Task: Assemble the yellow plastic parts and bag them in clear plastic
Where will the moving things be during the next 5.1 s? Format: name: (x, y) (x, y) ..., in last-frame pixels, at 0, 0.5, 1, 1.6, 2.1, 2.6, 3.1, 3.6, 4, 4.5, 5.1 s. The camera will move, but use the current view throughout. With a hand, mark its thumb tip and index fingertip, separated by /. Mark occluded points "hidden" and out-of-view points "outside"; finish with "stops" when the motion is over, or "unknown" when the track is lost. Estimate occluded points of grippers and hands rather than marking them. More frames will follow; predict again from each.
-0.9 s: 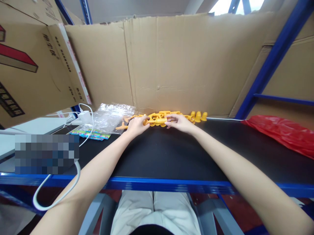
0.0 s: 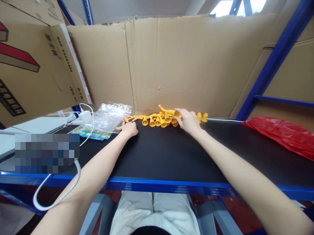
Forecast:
yellow plastic toy with stem: (168, 112) (170, 111) (162, 112) stops
yellow plastic stem with spring: (121, 129) (124, 128) (130, 126) hidden hidden hidden (145, 121) (146, 121) (152, 126) (160, 133) (165, 135)
yellow plastic cup piece: (197, 120) (197, 120) (197, 120) (197, 120) (197, 120) (198, 119) (199, 119) (200, 116) (184, 109) (176, 116) (176, 117)
left hand: (135, 130)/(135, 126) (135, 131)/(138, 128) (140, 129)/(144, 126) (140, 128)/(137, 129) (140, 122)/(139, 123) (142, 117)/(142, 119) (149, 120)/(144, 124) (144, 123)/(147, 122) (149, 126)/(155, 128) (159, 131)/(162, 134) (163, 132)/(166, 135)
right hand: (176, 117)/(175, 110) (174, 115)/(172, 110) (165, 117)/(161, 115) (163, 118)/(163, 116) (202, 117)/(200, 114) (195, 122)/(195, 120) (195, 124)/(195, 122) (198, 119)/(201, 116) (186, 115)/(184, 108) (181, 120)/(175, 115) (181, 119)/(174, 115)

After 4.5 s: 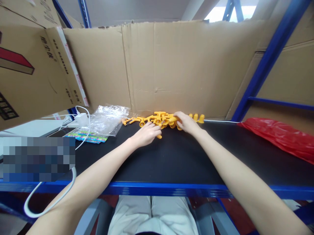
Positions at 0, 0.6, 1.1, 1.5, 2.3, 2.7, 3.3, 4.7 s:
yellow plastic stem with spring: (158, 135) (162, 137) (163, 136) (152, 124) (151, 125) stops
yellow plastic cup piece: (173, 118) (173, 119) (170, 121) (165, 120) (165, 122) stops
left hand: (157, 133)/(159, 136) (160, 134)/(163, 137) (161, 134)/(164, 137) (149, 126)/(158, 125) (150, 128)/(151, 123) (150, 126)/(151, 121) (147, 127)/(147, 121) (147, 126)/(147, 121)
right hand: (178, 121)/(172, 117) (178, 121)/(171, 117) (176, 122)/(168, 118) (170, 123)/(166, 119) (169, 124)/(164, 121) (169, 124)/(164, 121) (166, 126)/(165, 118) (165, 125)/(164, 118)

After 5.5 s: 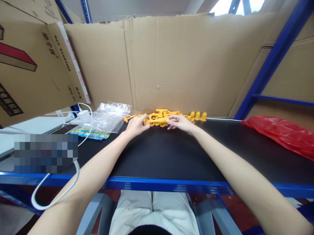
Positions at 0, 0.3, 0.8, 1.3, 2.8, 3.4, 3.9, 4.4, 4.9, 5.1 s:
yellow plastic stem with spring: (151, 121) (151, 121) (152, 119) (158, 107) (160, 111) stops
yellow plastic cup piece: (163, 120) (163, 120) (164, 119) (172, 110) (166, 114) hidden hidden hidden hidden hidden
yellow plastic cup piece: (204, 117) (204, 117) (204, 117) (204, 117) (204, 117) (204, 117) (197, 115) (198, 116) (198, 119) (200, 121)
left hand: (149, 124)/(149, 119) (149, 124)/(148, 119) (150, 122)/(149, 115) (134, 124)/(133, 118) (140, 126)/(139, 127) (136, 124)/(137, 124) (136, 125)/(136, 124) (134, 125)/(135, 123) (132, 126)/(132, 125) (132, 125)/(132, 125)
right hand: (167, 121)/(166, 119) (166, 120)/(166, 119) (167, 118)/(167, 120) (171, 114)/(174, 108) (165, 115)/(163, 109) (206, 109)/(210, 102) (200, 118)/(197, 110) (196, 116)/(198, 114) (196, 118)/(201, 118) (197, 121)/(202, 119)

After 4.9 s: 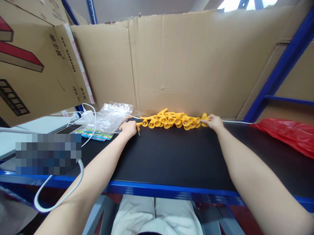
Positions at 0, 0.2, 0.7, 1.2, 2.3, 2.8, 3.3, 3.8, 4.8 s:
yellow plastic stem with spring: (138, 129) (138, 129) (138, 129) (140, 132) (140, 129) (145, 123) (148, 123) (149, 121) (153, 122)
yellow plastic cup piece: (205, 121) (207, 123) (209, 123) (209, 122) (207, 117) (178, 117) (174, 122) (170, 120) (166, 123)
left hand: (135, 127)/(135, 126) (135, 126)/(135, 126) (138, 114)/(138, 116) (145, 119)/(144, 121) (134, 131)/(139, 126) (142, 126)/(143, 122) (146, 126)/(147, 123) (148, 125)/(149, 120) (151, 126)/(152, 122)
right hand: (201, 120)/(206, 119) (203, 123)/(208, 121) (203, 126)/(206, 125) (202, 126)/(205, 125) (205, 119)/(207, 114) (179, 120)/(176, 115) (175, 124)/(173, 120) (170, 123)/(168, 118) (169, 126)/(165, 120)

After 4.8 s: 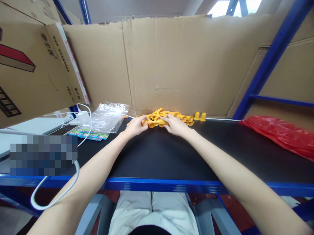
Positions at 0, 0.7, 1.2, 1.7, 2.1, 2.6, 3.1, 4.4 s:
left hand: (147, 125)/(148, 121) (146, 125)/(146, 122) (146, 125)/(146, 121) (146, 125)/(146, 121) (146, 125)/(146, 121) (146, 124)/(146, 120) (146, 124)/(146, 120) (146, 122)/(147, 114)
right hand: (164, 125)/(160, 119) (164, 123)/(163, 118) (163, 124)/(162, 118) (163, 123)/(163, 120) (163, 122)/(165, 123) (163, 118)/(165, 125) (162, 121)/(163, 122) (163, 115)/(164, 119)

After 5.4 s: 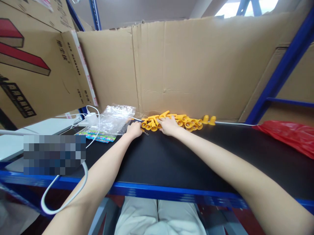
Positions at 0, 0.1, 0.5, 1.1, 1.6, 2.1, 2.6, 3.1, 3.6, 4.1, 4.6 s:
yellow plastic stem with spring: (143, 131) (143, 131) (142, 130) (143, 130) (143, 130) (143, 130) (140, 125) (148, 124) (152, 125) (153, 126) (155, 125)
yellow plastic cup piece: (212, 121) (212, 121) (213, 120) (214, 120) (213, 120) (218, 123) (222, 116) (177, 118) (170, 126) (168, 124) (169, 124)
left hand: (140, 129)/(142, 128) (140, 129)/(142, 127) (139, 131)/(142, 128) (139, 132)/(142, 128) (139, 131)/(142, 128) (139, 131)/(142, 128) (137, 128)/(139, 126) (149, 127)/(150, 124) (152, 127)/(151, 124) (154, 129)/(153, 126) (154, 128)/(153, 123)
right hand: (161, 128)/(157, 121) (162, 128)/(157, 119) (199, 106)/(201, 97) (207, 124)/(209, 119) (206, 123)/(209, 121) (210, 126)/(213, 124) (217, 118)/(219, 117) (180, 122)/(177, 117) (171, 129)/(169, 127) (170, 126)/(164, 123) (169, 126)/(167, 120)

